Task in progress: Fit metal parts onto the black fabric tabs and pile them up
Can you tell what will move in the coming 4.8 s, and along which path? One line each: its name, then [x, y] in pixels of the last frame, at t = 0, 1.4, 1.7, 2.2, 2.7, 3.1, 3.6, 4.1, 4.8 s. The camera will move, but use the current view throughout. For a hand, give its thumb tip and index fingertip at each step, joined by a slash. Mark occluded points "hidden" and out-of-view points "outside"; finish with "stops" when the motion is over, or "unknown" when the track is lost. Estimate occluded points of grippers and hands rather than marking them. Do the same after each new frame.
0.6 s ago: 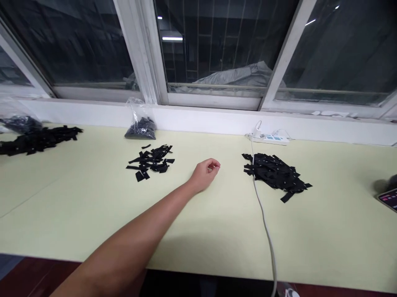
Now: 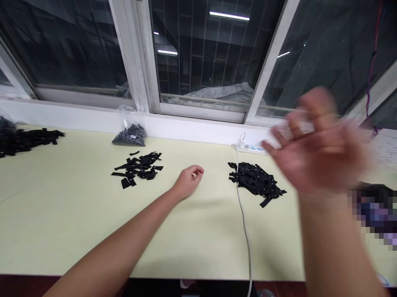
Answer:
black fabric tab: hidden [203, 172] [200, 173] [203, 174] [202, 179] [205, 181] stops
left hand: [201, 174]/[203, 173] [201, 170]/[202, 171] [204, 174]/[206, 173] [203, 176]/[205, 175] [205, 179]/[208, 180] [203, 179]/[209, 180] [206, 182]/[208, 180] [204, 180]/[206, 177] [204, 181]/[209, 180]

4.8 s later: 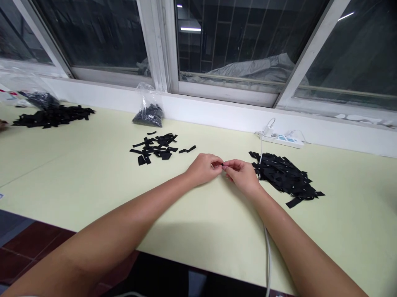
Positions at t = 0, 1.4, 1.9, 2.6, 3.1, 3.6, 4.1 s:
black fabric tab: [222, 165] [224, 162] [225, 159] [226, 162] [225, 159] [227, 159] [233, 156]
right hand: [222, 168]/[222, 167] [226, 164]/[226, 164] [228, 162]/[226, 163] [226, 158]/[226, 166] [226, 161]/[225, 165] [229, 159]/[229, 162] [235, 159]/[236, 160]

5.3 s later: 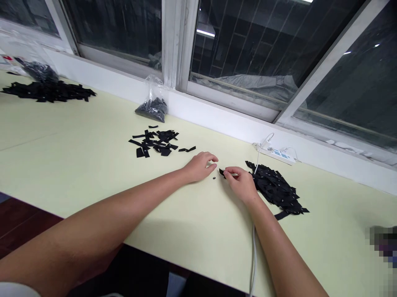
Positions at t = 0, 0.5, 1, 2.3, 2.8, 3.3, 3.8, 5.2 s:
left hand: [216, 165]/[218, 163] [212, 174]/[217, 174] [216, 176]/[216, 179] [224, 168]/[224, 168] [223, 169]/[222, 162] [222, 171]/[223, 166] [222, 170]/[224, 169] [222, 168]/[221, 168]

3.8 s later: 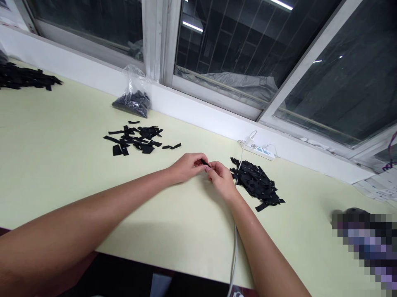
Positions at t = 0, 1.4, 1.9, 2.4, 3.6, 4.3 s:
black fabric tab: [206, 164] [208, 166] [209, 164] [200, 158] [209, 171] [212, 172]
small metal part: hidden hidden hidden [210, 174] [224, 161] [211, 168]
left hand: [207, 167]/[208, 167] [206, 166]/[206, 166] [205, 162]/[202, 162] [203, 160]/[201, 160] [208, 173]/[209, 173] [208, 171]/[210, 171]
right hand: [207, 167]/[206, 168] [207, 167]/[206, 169] [212, 172]/[210, 170] [214, 173]/[213, 174] [223, 163]/[224, 162] [211, 168]/[212, 167]

